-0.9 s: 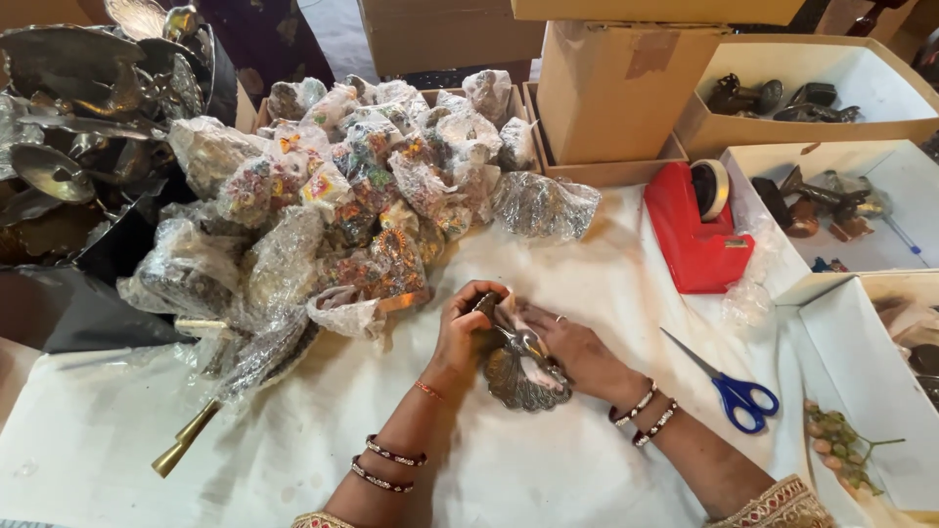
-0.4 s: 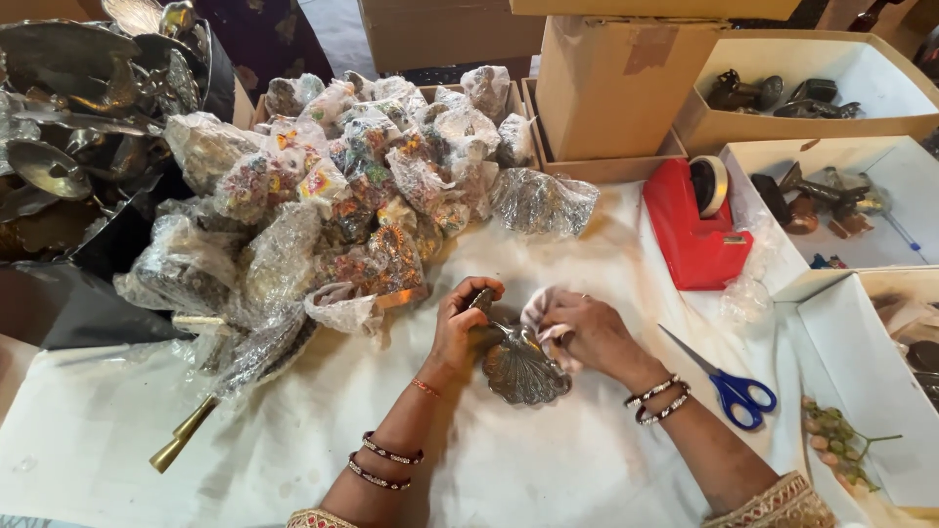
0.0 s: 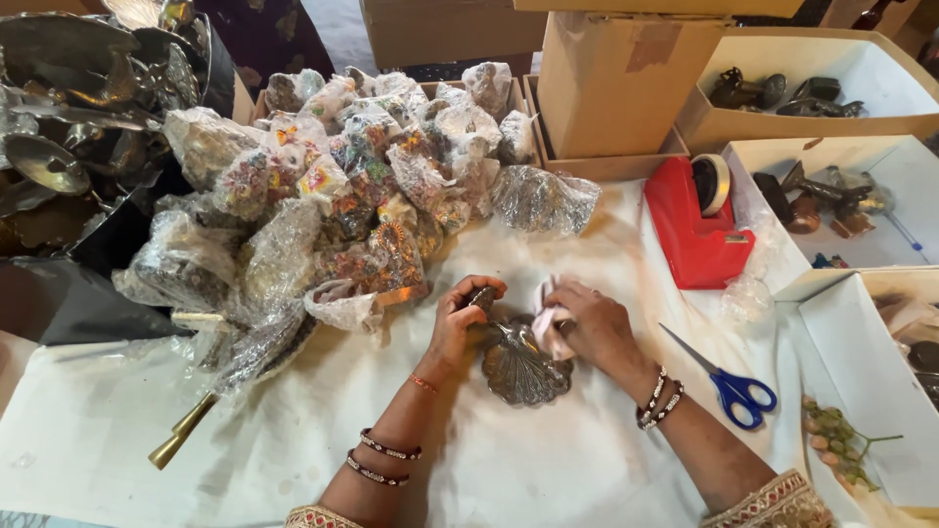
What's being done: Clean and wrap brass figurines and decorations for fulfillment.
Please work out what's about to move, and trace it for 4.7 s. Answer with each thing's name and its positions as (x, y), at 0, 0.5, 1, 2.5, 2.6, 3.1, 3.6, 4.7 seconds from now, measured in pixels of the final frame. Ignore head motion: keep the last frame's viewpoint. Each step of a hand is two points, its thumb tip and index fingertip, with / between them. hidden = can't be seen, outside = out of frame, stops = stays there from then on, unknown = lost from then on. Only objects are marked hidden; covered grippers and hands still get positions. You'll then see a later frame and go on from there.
dark brass peacock figurine with scalloped dish: (521, 356) (518, 359) (514, 360) (532, 327) (540, 328) (535, 325) (540, 333) (556, 342)
pale pink cleaning cloth: (552, 327) (547, 323) (552, 394) (562, 317) (572, 318) (633, 267) (552, 314) (569, 316)
left hand: (478, 318)/(497, 289) (479, 319)/(499, 289) (482, 315)/(498, 291) (516, 339)/(518, 312) (526, 351)/(531, 323) (505, 324)/(499, 295) (535, 345)/(521, 303) (532, 363)/(538, 304)
right hand: (548, 334)/(538, 316) (541, 342)/(534, 323) (540, 367)/(535, 347) (556, 304)/(553, 309) (562, 307)/(550, 316) (641, 257)/(626, 275) (552, 315)/(554, 296) (565, 294)/(575, 316)

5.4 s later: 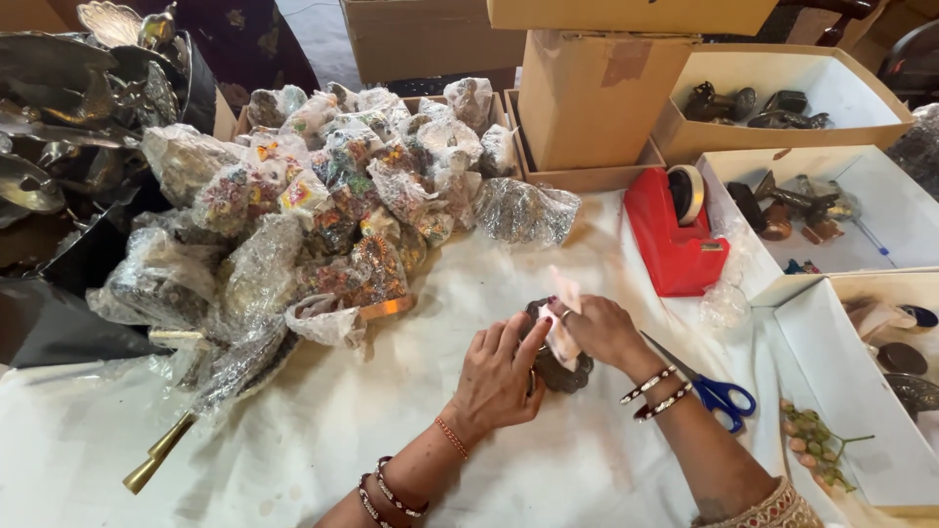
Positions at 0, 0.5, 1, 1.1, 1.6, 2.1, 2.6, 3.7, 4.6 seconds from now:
dark brass peacock figurine with scalloped dish: (552, 349) (545, 361) (555, 353) (555, 349) (544, 352) (550, 348) (544, 352) (525, 335) (516, 327)
pale pink cleaning cloth: (562, 326) (531, 333) (567, 318) (579, 298) (547, 336) (559, 319) (536, 339) (546, 321) (518, 331)
left hand: (532, 375)/(539, 314) (522, 367)/(518, 303) (533, 376)/(548, 324) (529, 374)/(540, 320) (523, 366)/(532, 312) (522, 366)/(535, 323) (521, 364)/(532, 315) (505, 339)/(494, 293) (502, 350)/(503, 294)
right hand: (553, 304)/(569, 324) (535, 335)/(540, 316) (561, 300)/(571, 322) (578, 288)/(575, 306) (544, 326)/(547, 311) (554, 306)/(552, 307) (540, 335)/(539, 313) (550, 312)/(547, 296) (522, 335)/(514, 306)

